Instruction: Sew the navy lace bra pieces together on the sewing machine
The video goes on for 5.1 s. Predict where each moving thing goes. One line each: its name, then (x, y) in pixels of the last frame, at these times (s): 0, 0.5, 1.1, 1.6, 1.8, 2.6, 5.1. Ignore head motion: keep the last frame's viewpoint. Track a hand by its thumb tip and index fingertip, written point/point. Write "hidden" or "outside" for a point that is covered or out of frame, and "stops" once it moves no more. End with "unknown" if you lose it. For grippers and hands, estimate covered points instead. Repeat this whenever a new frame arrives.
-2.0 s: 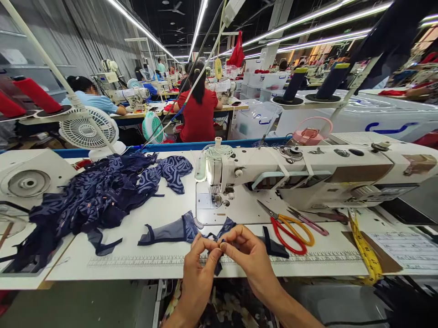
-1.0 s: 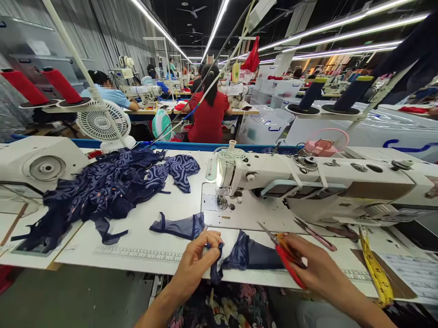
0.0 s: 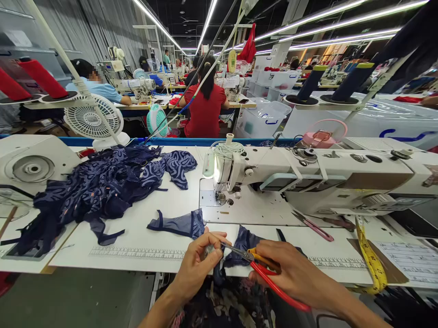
scissors with red and yellow handles: (260, 266) (275, 212) (281, 209) stops
navy mesh bra band: (220, 259) (202, 249) (190, 242) (223, 223) (222, 219) (224, 220) (318, 252)
left hand: (221, 248)/(218, 255) (185, 231)/(190, 237) (187, 220)/(189, 215) (209, 228)/(218, 220) (229, 244)/(231, 223) (215, 227)/(221, 220) unknown
right hand: (250, 271)/(274, 273) (284, 211)/(286, 214) (229, 257)/(215, 249) (250, 232)/(239, 225) (237, 229)/(226, 222) (242, 212)/(232, 206) unknown

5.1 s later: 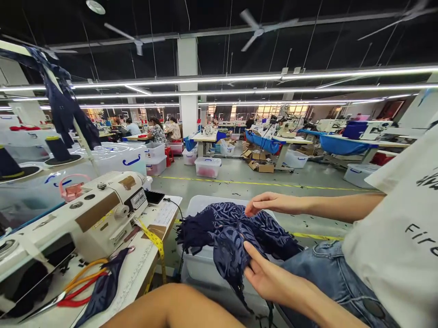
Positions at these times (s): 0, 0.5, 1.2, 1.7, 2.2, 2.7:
navy mesh bra band: (106, 290) (106, 290) outside outside outside outside

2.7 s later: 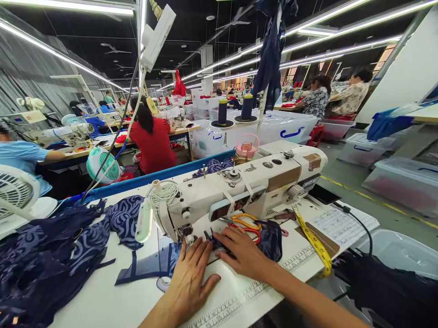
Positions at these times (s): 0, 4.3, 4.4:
navy patterned lace bra cup: (127, 219) (153, 296) (153, 293)
right hand: (220, 251)/(213, 235) (182, 318)/(172, 283) (181, 304)/(171, 277)

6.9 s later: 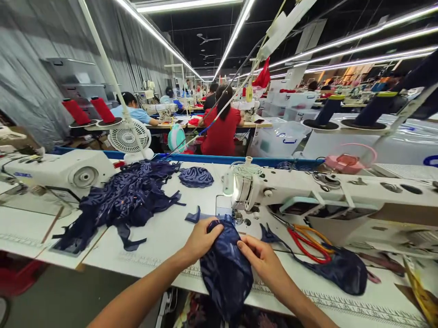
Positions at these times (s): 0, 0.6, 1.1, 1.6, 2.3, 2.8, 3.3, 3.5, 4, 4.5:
navy mesh bra band: (268, 237) (270, 239) (270, 252) (273, 255) (273, 253) (243, 259) (244, 258) (243, 256) (248, 253) (247, 252)
navy patterned lace bra cup: (225, 267) (216, 252) stops
left hand: (224, 223)/(221, 232) (225, 220)/(226, 224) (227, 224)/(225, 228) (225, 223)/(223, 227) (224, 223)/(224, 223) (233, 238)/(237, 226) (234, 234)/(237, 224) stops
right hand: (237, 241)/(240, 254) (249, 238)/(233, 233) (240, 242)/(233, 240) (241, 241)/(233, 237) (243, 235)/(232, 225) (249, 230)/(236, 219) (253, 227)/(245, 230) (253, 226)/(248, 230) (260, 218)/(255, 223) (260, 219)/(253, 220)

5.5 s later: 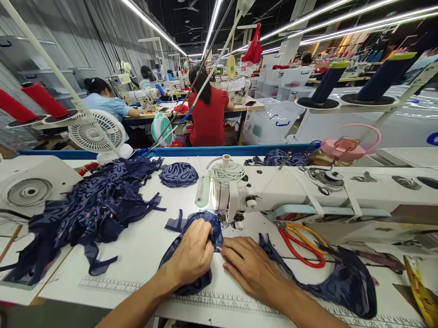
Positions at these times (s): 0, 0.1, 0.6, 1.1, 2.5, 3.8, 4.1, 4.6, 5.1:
navy mesh bra band: (266, 249) (267, 248) (266, 248) (262, 244) (240, 272) (224, 267) stops
navy patterned lace bra cup: (193, 251) (192, 252) (191, 249) (188, 242) (180, 237) (184, 236) (183, 239) stops
left hand: (203, 239)/(212, 240) (207, 244)/(216, 238) (211, 239)/(222, 242) (208, 229)/(220, 228) (201, 237)/(216, 234) (209, 233)/(216, 236) (210, 236)/(219, 234) (214, 240)/(221, 237) (213, 243)/(223, 236)
right hand: (229, 260)/(222, 255) (230, 261)/(221, 251) (231, 264)/(225, 260) (230, 254)/(223, 243) (265, 313)/(238, 297) (238, 261)/(217, 249) (239, 264)/(220, 253) (236, 267)/(220, 255) (238, 269)/(220, 258)

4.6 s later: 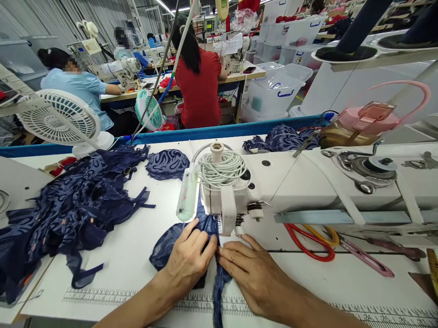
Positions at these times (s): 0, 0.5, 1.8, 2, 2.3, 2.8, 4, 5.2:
navy mesh bra band: (222, 275) (221, 275) (208, 254) (208, 254) (207, 251) (189, 239) (156, 256) (183, 245)
navy patterned lace bra cup: (174, 245) (174, 247) (178, 225) (177, 224) (177, 223) (191, 216) (199, 221) (201, 220)
left hand: (209, 243)/(217, 238) (208, 246)/(219, 236) (208, 233)/(215, 232) (209, 234)/(216, 231) (210, 230)/(218, 225) (180, 244)/(186, 231) (209, 236)/(220, 231) (216, 264)/(207, 248)
right hand: (235, 272)/(216, 261) (237, 276)/(216, 263) (234, 257)/(214, 249) (236, 256)/(214, 249) (234, 253)/(213, 242) (231, 252)/(214, 240) (230, 261)/(216, 245) (220, 229)/(214, 226)

